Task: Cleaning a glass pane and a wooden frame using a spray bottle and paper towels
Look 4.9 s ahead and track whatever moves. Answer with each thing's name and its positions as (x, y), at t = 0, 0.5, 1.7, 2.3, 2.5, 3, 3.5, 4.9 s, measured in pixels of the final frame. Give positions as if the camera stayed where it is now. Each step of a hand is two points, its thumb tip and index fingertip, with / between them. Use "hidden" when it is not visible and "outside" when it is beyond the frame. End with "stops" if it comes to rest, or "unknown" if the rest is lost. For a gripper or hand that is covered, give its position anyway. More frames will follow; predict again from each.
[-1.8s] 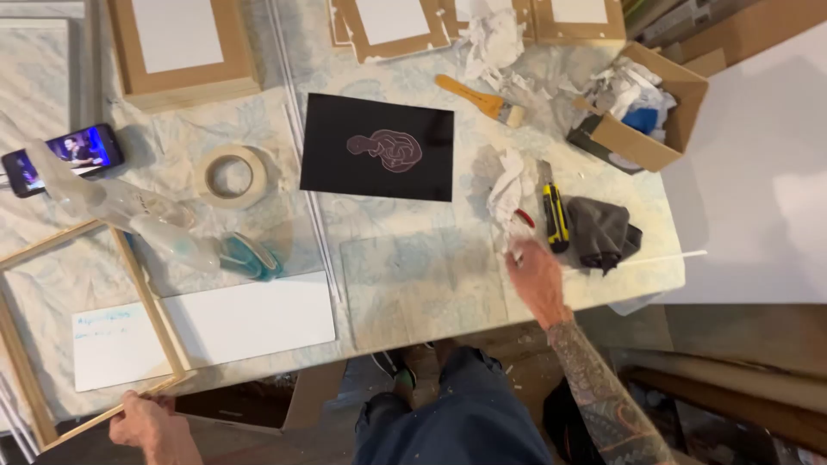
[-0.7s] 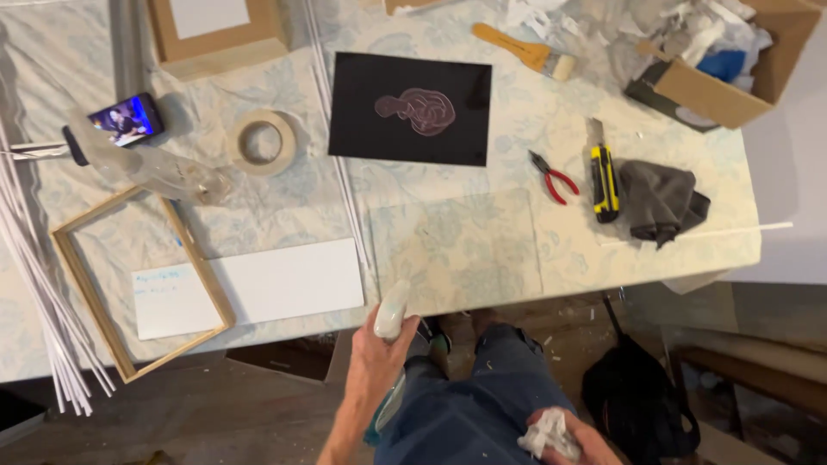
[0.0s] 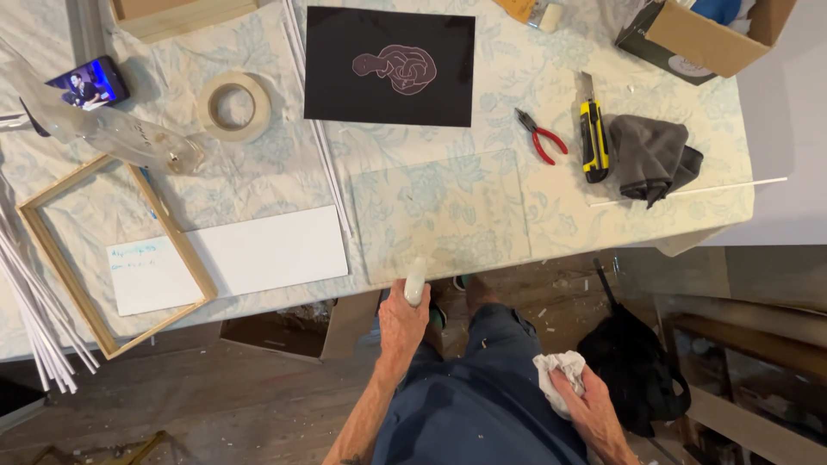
spray bottle with blue liquid: (411, 316) (405, 322) (190, 140) (192, 168) (219, 152) stops
crumpled white paper towel: (560, 378) (557, 364) (439, 239) (407, 250) (409, 250) (440, 217) (450, 212) (393, 265)
crumpled white paper towel: outside outside outside outside outside outside outside (372, 293)
left hand: (428, 289)/(413, 287) (426, 298)/(410, 287) (169, 92)/(152, 85) (177, 125)/(151, 115) (183, 119)/(145, 110) (468, 9)/outside outside (378, 303)/(365, 286)
right hand: (554, 370)/(551, 368) (550, 358)/(547, 357) (447, 230)/(425, 227) (431, 254)/(397, 248) (422, 259)/(401, 249) (445, 236)/(426, 224) (446, 238)/(437, 231) (391, 251)/(373, 255)

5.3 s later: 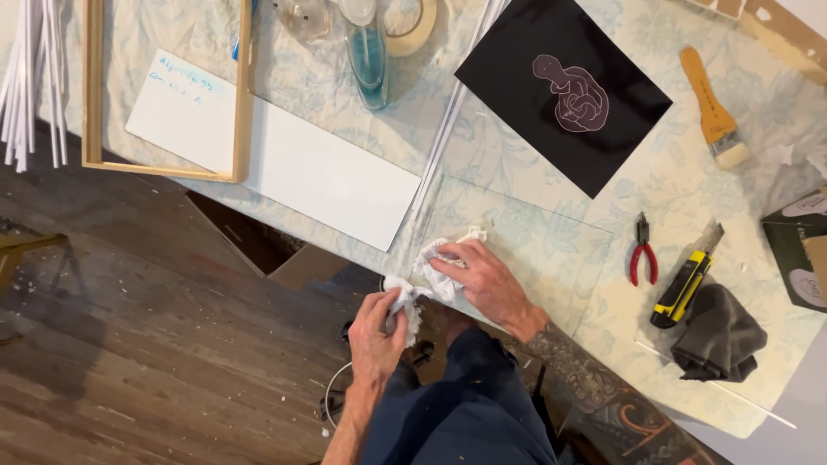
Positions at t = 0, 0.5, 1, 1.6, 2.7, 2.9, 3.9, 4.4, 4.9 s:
clear glass pane: (509, 265) (505, 270) (498, 287) (492, 295) (493, 291) (495, 289) (493, 295) stops
crumpled white paper towel: (447, 265) (500, 237) (491, 259) (548, 267) (542, 318) (483, 325) (570, 370) (493, 327) (439, 286)
crumpled white paper towel: (403, 302) (408, 293) (412, 321) (422, 324) (421, 341) (420, 337) (418, 347) (422, 349) (408, 362)
left hand: (398, 308)/(398, 289) (403, 291)/(400, 281) (394, 313)/(393, 305) (417, 323)/(409, 313) (419, 326)/(409, 333) (415, 330)/(405, 335) (412, 333)/(404, 334) (416, 332)/(408, 338) (416, 337)/(411, 341)
right hand: (473, 273)/(433, 260) (512, 256)/(485, 231) (515, 275)/(482, 257) (541, 296)/(538, 261) (526, 316)/(528, 294) (493, 341)/(492, 322) (575, 372)/(573, 360) (486, 329)/(482, 316) (404, 291)/(423, 260)

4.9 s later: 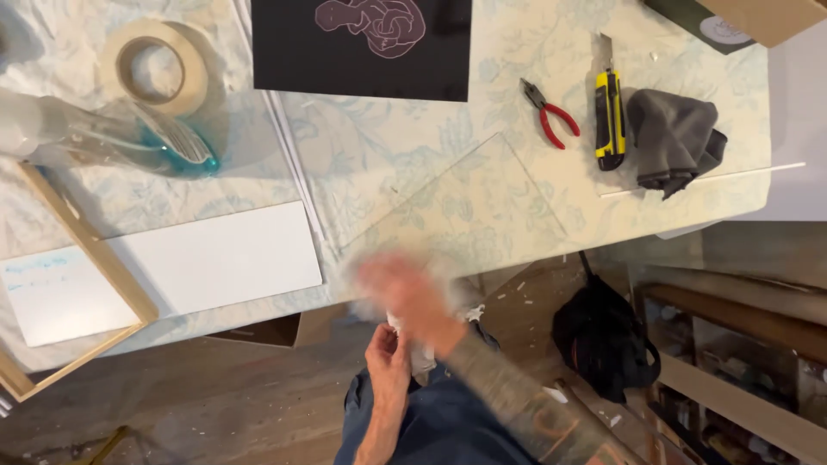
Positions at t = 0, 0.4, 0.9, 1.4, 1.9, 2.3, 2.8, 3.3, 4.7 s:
clear glass pane: (452, 243) (447, 249) (454, 249) (447, 239) (438, 244) (443, 247) (440, 246) (439, 240) (438, 253)
crumpled white paper towel: (381, 278) (431, 231) (381, 254) (513, 183) (418, 294) (536, 238) (367, 319) (496, 158) (555, 371)
crumpled white paper towel: (416, 351) (418, 336) (415, 338) (417, 331) (409, 342) (417, 337) (415, 356) (415, 332) (405, 332)
left hand: (407, 327)/(407, 333) (406, 326)/(405, 337) (406, 328)/(405, 337) (403, 327)/(396, 347) (399, 335)/(396, 336) (399, 331)/(394, 350) (398, 330)/(400, 336) (400, 332)/(398, 343) (391, 327)/(384, 336)
right hand: (354, 304)/(348, 266) (426, 229)/(409, 227) (409, 242)/(397, 226) (480, 231)/(472, 209) (441, 305)/(426, 288) (514, 267)/(495, 254) (387, 315)/(360, 293) (456, 198)/(450, 174) (544, 368)/(547, 353)

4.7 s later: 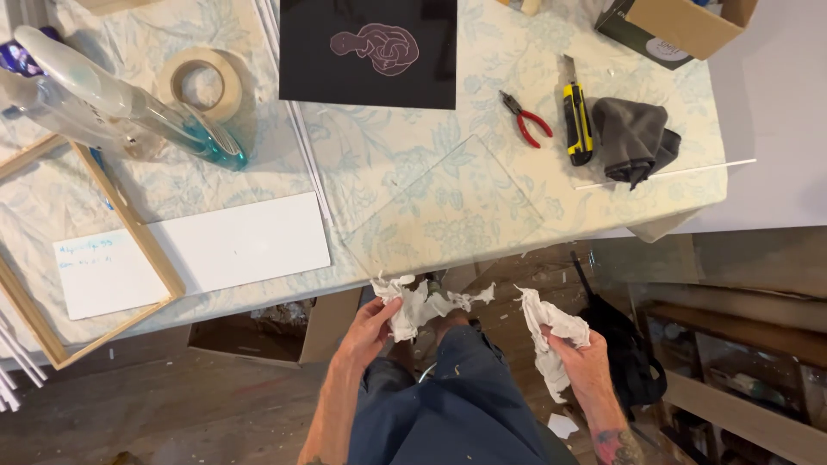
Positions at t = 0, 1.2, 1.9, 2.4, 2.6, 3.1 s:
clear glass pane: (442, 232) (452, 233) (454, 233) (456, 232) (458, 231) (351, 249)
crumpled white paper towel: (552, 336) (603, 310) (599, 317) (597, 316) (604, 314) (588, 242)
crumpled white paper towel: (413, 305) (389, 313) (419, 306) (433, 298) (436, 296) (334, 401)
left hand: (400, 300)/(394, 309) (380, 318)/(377, 311) (398, 322)/(403, 300) (422, 302)/(423, 299) (428, 299)/(427, 295) (336, 424)/(323, 412)
right hand: (542, 333)/(544, 321) (592, 306)/(593, 300) (586, 310)/(584, 301) (588, 311)/(587, 303) (594, 309)/(592, 302) (581, 244)/(589, 232)

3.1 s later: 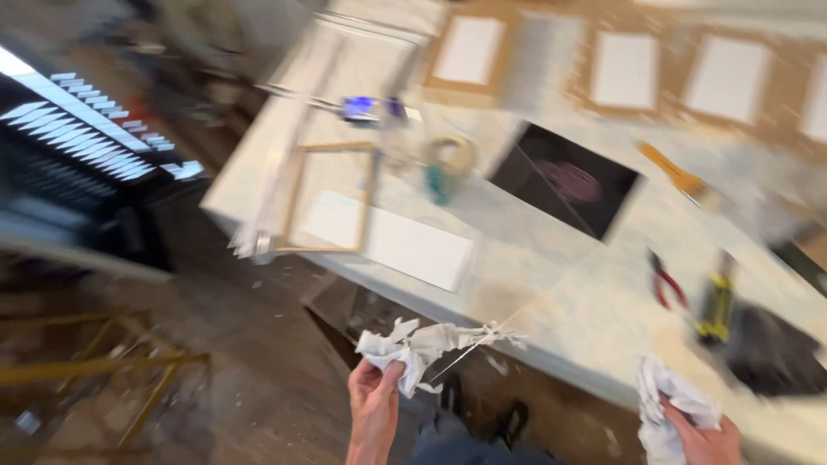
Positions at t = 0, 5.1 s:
clear glass pane: (478, 265) (122, 242)
crumpled white paper towel: (669, 407) outside
crumpled white paper towel: (407, 349) (180, 430)
left hand: (400, 363)/(396, 351) (189, 437)/(180, 410)
right hand: (660, 402)/(675, 400) outside

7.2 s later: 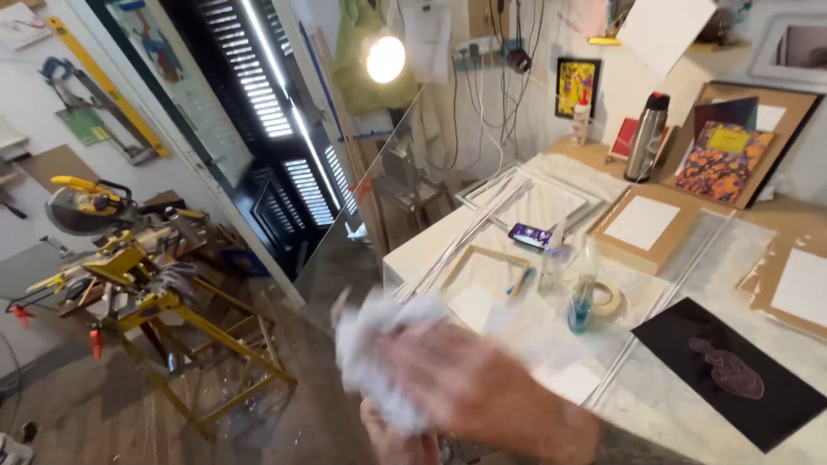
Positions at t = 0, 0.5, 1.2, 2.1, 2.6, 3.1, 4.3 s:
clear glass pane: (420, 252) (424, 245) (512, 312) outside outside (500, 430) outside
crumpled white paper towel: (381, 351) (447, 128) (655, 248) outside (653, 445) outside (698, 451)
crumpled white paper towel: (396, 377) (406, 371) (457, 411) outside outside outside outside
left hand: (418, 384)/(418, 400) (423, 377)/(425, 371) (461, 423)/(459, 406) outside unknown
right hand: (438, 322)/(414, 307) (464, 219)/(442, 186) (679, 296)/(642, 255) outside (659, 445)/(643, 425) outside outside/(661, 443)

